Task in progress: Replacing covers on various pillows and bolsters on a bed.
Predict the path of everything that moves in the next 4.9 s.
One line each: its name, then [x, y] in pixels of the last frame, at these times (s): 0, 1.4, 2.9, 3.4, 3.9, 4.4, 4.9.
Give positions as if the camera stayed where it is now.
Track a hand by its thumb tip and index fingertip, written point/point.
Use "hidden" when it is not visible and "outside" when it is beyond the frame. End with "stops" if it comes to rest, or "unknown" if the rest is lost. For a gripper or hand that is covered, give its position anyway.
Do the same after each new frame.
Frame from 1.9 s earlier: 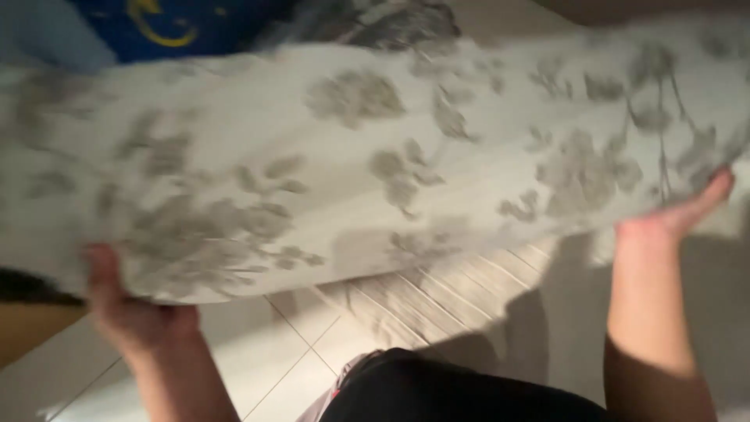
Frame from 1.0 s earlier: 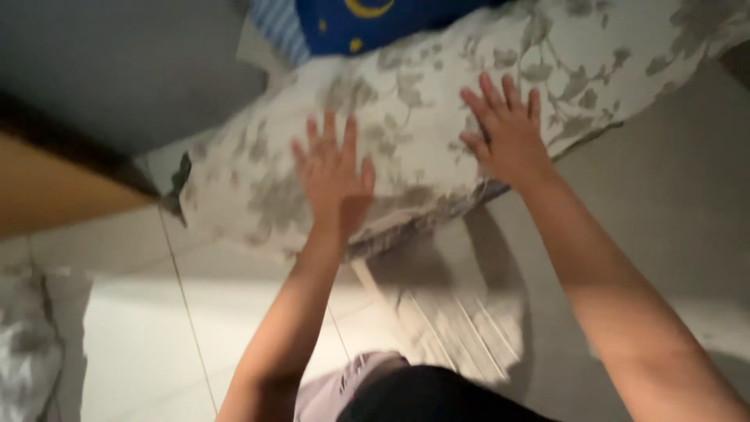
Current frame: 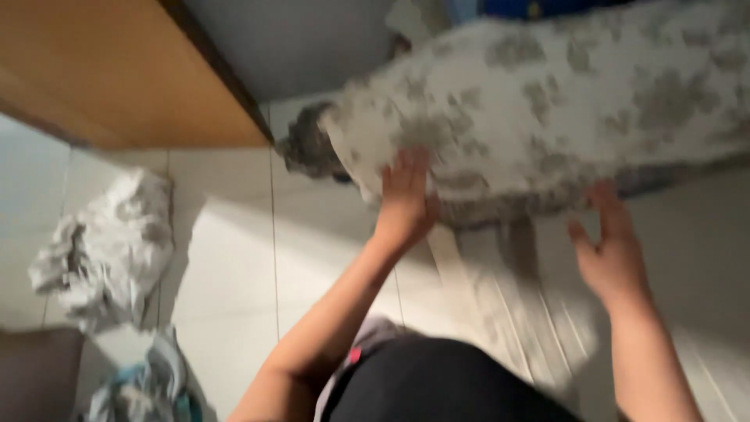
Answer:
left hand: [432, 196]/[425, 151] [219, 361]/[189, 353] outside outside [435, 83]/[443, 14] outside outside
right hand: [572, 217]/[591, 183] [236, 244]/[210, 221] outside outside outside outside outside

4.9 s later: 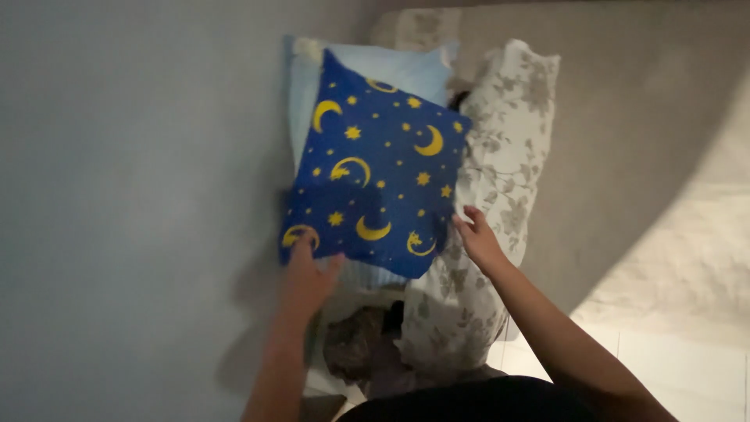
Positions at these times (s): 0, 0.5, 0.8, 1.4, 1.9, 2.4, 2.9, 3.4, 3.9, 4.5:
dark blue moon and stars pillow: [373, 176] [373, 178] [375, 186] [554, 238] outside outside outside stops
light blue cartoon pillow: [381, 68] [381, 68] [381, 68] [381, 68] [381, 68] [381, 68] [381, 68] [381, 68] [376, 211] [370, 222]
left hand: [341, 259]/[310, 231] [334, 192]/[309, 175] [328, 185]/[322, 187] [473, 202]/[466, 194] [631, 376]/[618, 368] outside [607, 421]/[604, 399] [576, 307]/[572, 280] [340, 235]/[321, 214] [322, 231]/[303, 215]
right hand: [457, 219]/[465, 206] [426, 189]/[457, 182] [439, 192]/[454, 194] [634, 318]/[636, 306] outside outside outside [646, 405]/[668, 400] [433, 253]/[448, 236] [408, 237]/[439, 226]

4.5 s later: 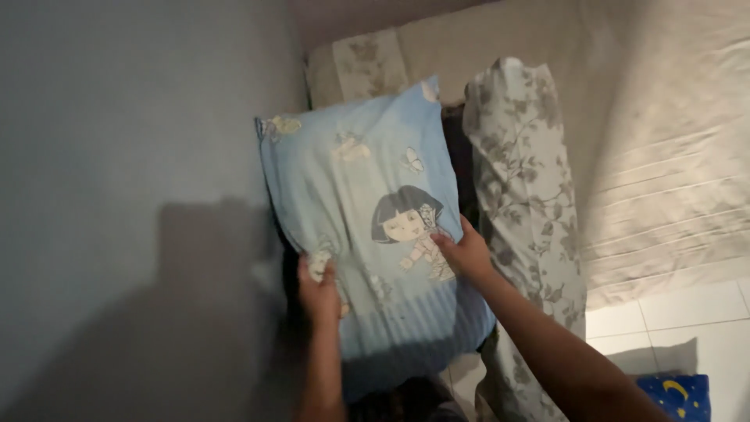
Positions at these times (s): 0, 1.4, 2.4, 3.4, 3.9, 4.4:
light blue cartoon pillow: [375, 234] outside outside stops
plain pale green pillow: hidden hidden hidden [470, 251] [461, 251] [494, 297]
left hand: [334, 266]/[305, 255] outside outside [441, 329]/[415, 319] [426, 302]/[396, 311] [422, 304]/[410, 291]
right hand: [432, 238]/[456, 214] outside outside [563, 314]/[556, 292] [520, 304]/[536, 259] [569, 287]/[563, 269]

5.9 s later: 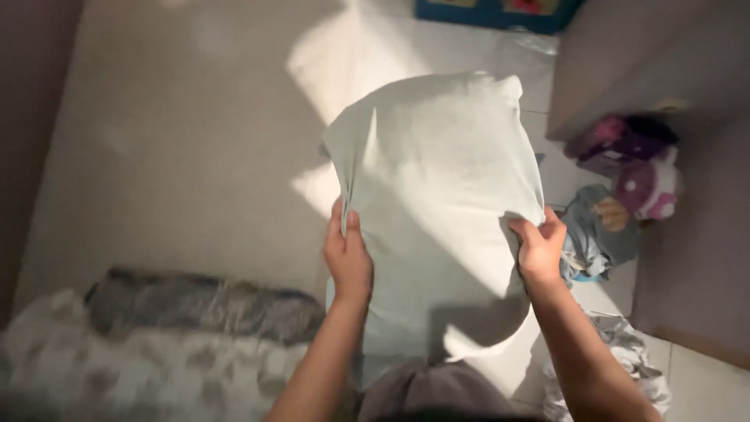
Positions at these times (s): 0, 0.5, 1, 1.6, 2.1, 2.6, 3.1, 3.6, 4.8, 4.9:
plain pale green pillow: [434, 223] [502, 173] [473, 171] [473, 171] [473, 171] [473, 171] [473, 171] [473, 171] hidden hidden
ruffled pink floral pillow: [195, 393] [195, 393] [195, 393] [195, 393] [195, 393] [204, 376] [195, 369] outside [540, 293] [579, 279]
left hand: [353, 215]/[344, 198] [476, 201]/[470, 176] [458, 221]/[455, 205] [342, 304]/[339, 302] [279, 420]/outside [248, 413]/outside [246, 389]/[231, 402] outside [440, 299]/[431, 269] [473, 275]/[466, 245]
right hand: [518, 223]/[517, 208] [522, 214]/[540, 195] [511, 250]/[510, 245] [494, 232]/[492, 233] [315, 260]/[305, 259] [267, 347]/[262, 332] [240, 338]/[243, 324] [225, 387]/[228, 360] [632, 241]/[636, 226] [687, 246]/[689, 231]

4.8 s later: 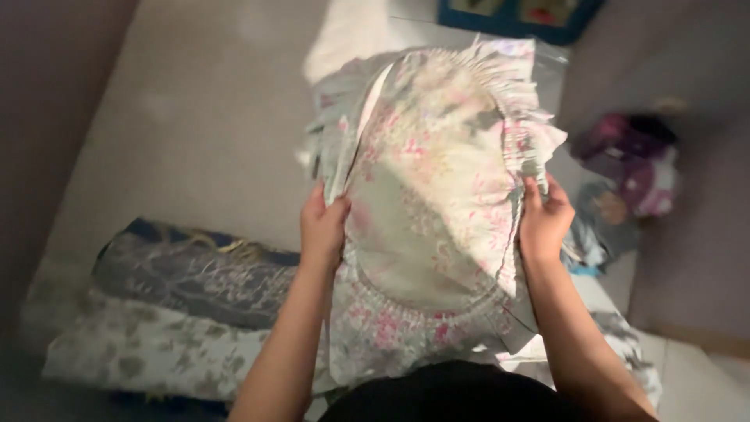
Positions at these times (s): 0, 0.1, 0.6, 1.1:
ruffled pink floral pillow: [431, 205] [459, 187] [509, 166] [484, 215]
left hand: [344, 200]/[342, 177] [372, 177]/[371, 154] [423, 147]/[418, 126] [450, 241]/[429, 212]
right hand: [522, 180]/[530, 173] [564, 184]/[570, 176] [623, 188]/[628, 176] [515, 269]/[527, 258]

